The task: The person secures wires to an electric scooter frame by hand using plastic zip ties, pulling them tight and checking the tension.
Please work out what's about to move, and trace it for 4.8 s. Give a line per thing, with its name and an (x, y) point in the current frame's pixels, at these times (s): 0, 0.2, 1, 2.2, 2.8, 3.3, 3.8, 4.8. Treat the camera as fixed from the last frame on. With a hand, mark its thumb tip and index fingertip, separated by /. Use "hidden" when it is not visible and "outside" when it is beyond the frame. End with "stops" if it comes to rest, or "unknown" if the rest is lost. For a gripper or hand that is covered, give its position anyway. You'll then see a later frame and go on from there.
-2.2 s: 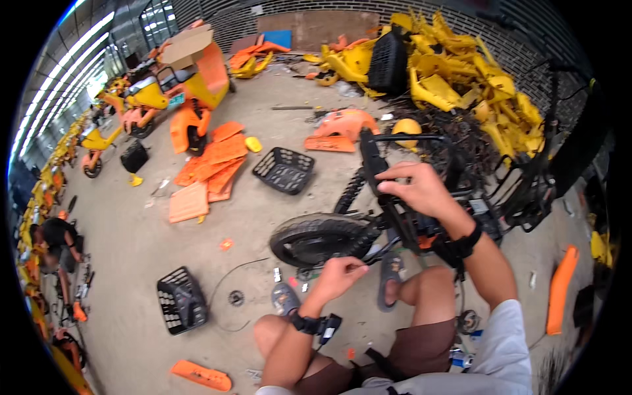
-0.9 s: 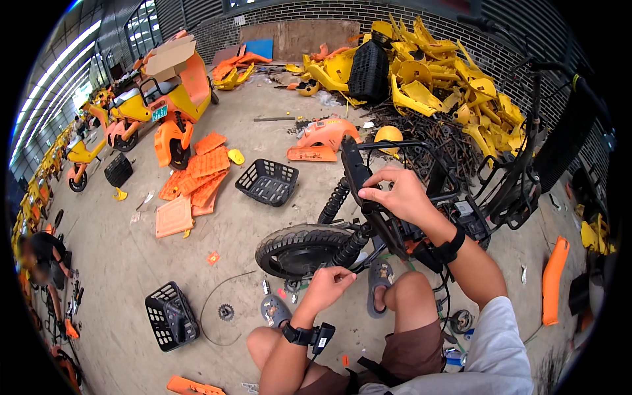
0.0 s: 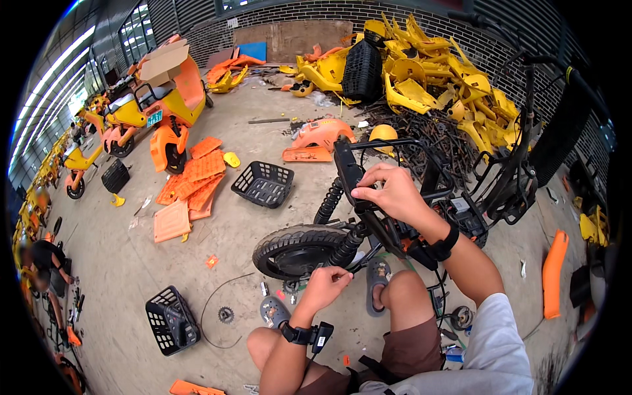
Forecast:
dark metal wrench: (376, 185) (382, 185) (379, 182) (383, 188) (382, 185) (381, 184) (398, 237) (355, 269)
left hand: (352, 274)/(347, 276) (352, 274)/(347, 275) (351, 275)/(346, 276) (354, 275)/(350, 274) (354, 275)/(350, 275) (352, 276)/(347, 276) (357, 264)/(360, 260) (345, 264)/(346, 252)
right hand: (359, 194)/(361, 185) (360, 191)/(362, 185) (358, 190)/(367, 183) (363, 191)/(363, 185) (361, 191)/(362, 184) (359, 188)/(361, 183) (416, 172)/(389, 187) (365, 274)/(358, 268)

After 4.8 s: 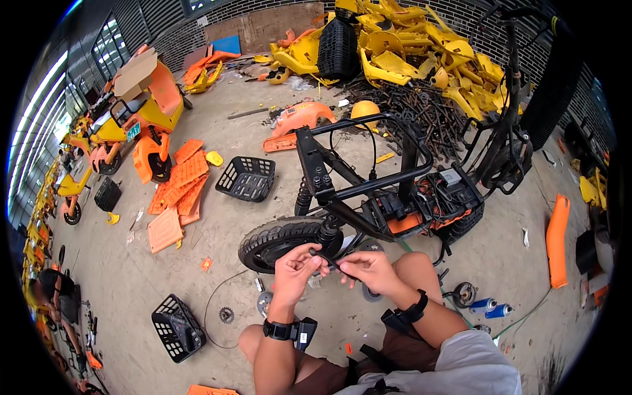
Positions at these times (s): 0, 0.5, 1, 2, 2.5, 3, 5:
dark metal wrench: (332, 263) (337, 221) (343, 169) (304, 209) (346, 162) hidden (339, 166)
left hand: (319, 259)/(320, 246) (323, 240)/(321, 236) (331, 248)/(330, 243) (335, 254)/(331, 246) (340, 255)/(337, 253) unknown
right hand: (343, 267)/(337, 260) (373, 208)/(361, 193) (352, 170)/(343, 166) (309, 180)/(303, 195) (354, 168)/(346, 169) (338, 171)/(337, 167) (327, 180)/(328, 174)

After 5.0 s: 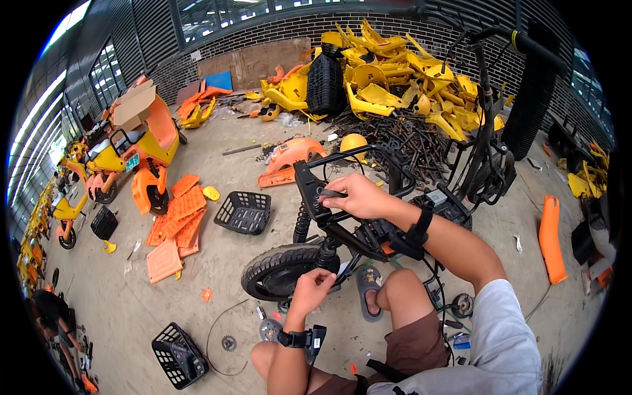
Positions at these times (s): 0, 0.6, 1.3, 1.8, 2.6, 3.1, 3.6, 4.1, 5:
dark metal wrench: (333, 194) (333, 196) (333, 192) (334, 197) (340, 189) stops
left hand: (335, 276)/(332, 277) (334, 276)/(331, 277) (334, 277)/(330, 278) (333, 279)/(331, 280) (342, 282)/(338, 283) (348, 284)/(344, 285) (346, 285)/(343, 285) (340, 289)/(337, 288) (340, 290)/(335, 289)
right hand: (323, 206)/(324, 201) (322, 209)/(326, 201) (322, 206)/(325, 201) (321, 210)/(323, 203) (335, 201)/(334, 196) (336, 199)/(333, 196) (335, 203)/(340, 201) (327, 208)/(326, 202) (326, 208)/(327, 202)

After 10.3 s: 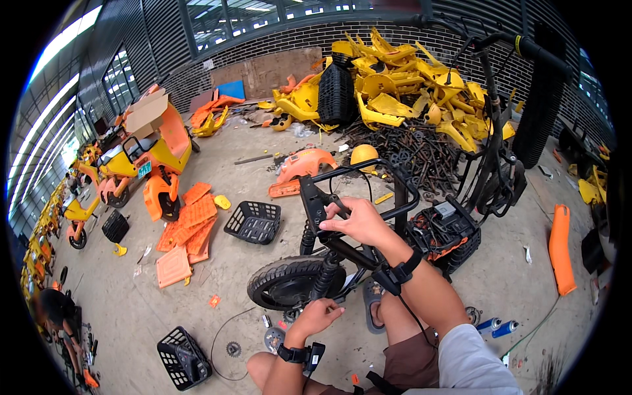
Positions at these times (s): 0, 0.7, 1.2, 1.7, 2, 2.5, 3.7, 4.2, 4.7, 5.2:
dark metal wrench: (340, 205) (339, 206) (361, 211) (328, 200) hidden hidden (279, 237) (282, 188) (341, 170) (350, 240)
left hand: (344, 310)/(338, 310) (344, 311)/(337, 311) (344, 308)/(337, 308) (342, 308)/(335, 308) (341, 308)/(335, 305) (339, 309)/(334, 306) (270, 239)/(267, 235) (290, 195)/(278, 182) (333, 189)/(340, 181) (351, 245)/(356, 234)
right hand: (325, 225)/(329, 217) (327, 224)/(327, 219) (363, 219)/(358, 210) (338, 208)/(330, 208) (338, 207)/(321, 213) (344, 212)/(322, 219) (359, 191)/(362, 172) (379, 186)/(378, 183) (377, 186)/(378, 187) (378, 186)/(380, 191)

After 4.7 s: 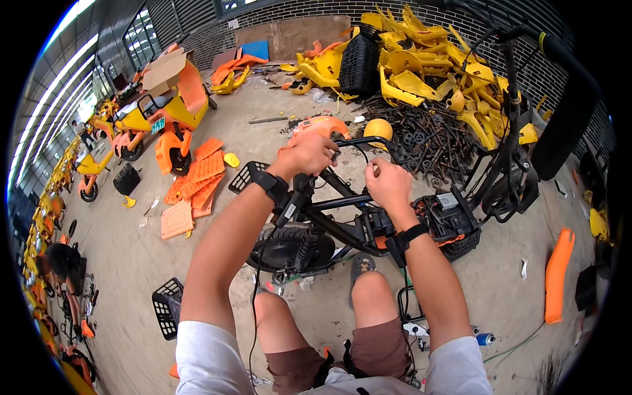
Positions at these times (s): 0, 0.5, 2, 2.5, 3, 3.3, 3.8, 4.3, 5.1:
dark metal wrench: (337, 144) (327, 217) (306, 202) (284, 187) (275, 193) (270, 197) (260, 204) (294, 167) (261, 197)
left hand: (325, 162)/(335, 154) (328, 222)/(333, 211) (311, 215)/(316, 204) (275, 179)/(278, 177) (315, 175)/(324, 170) (326, 208)/(323, 205) (281, 195)/(279, 192) (299, 175)/(301, 162) (269, 196)/(274, 191)

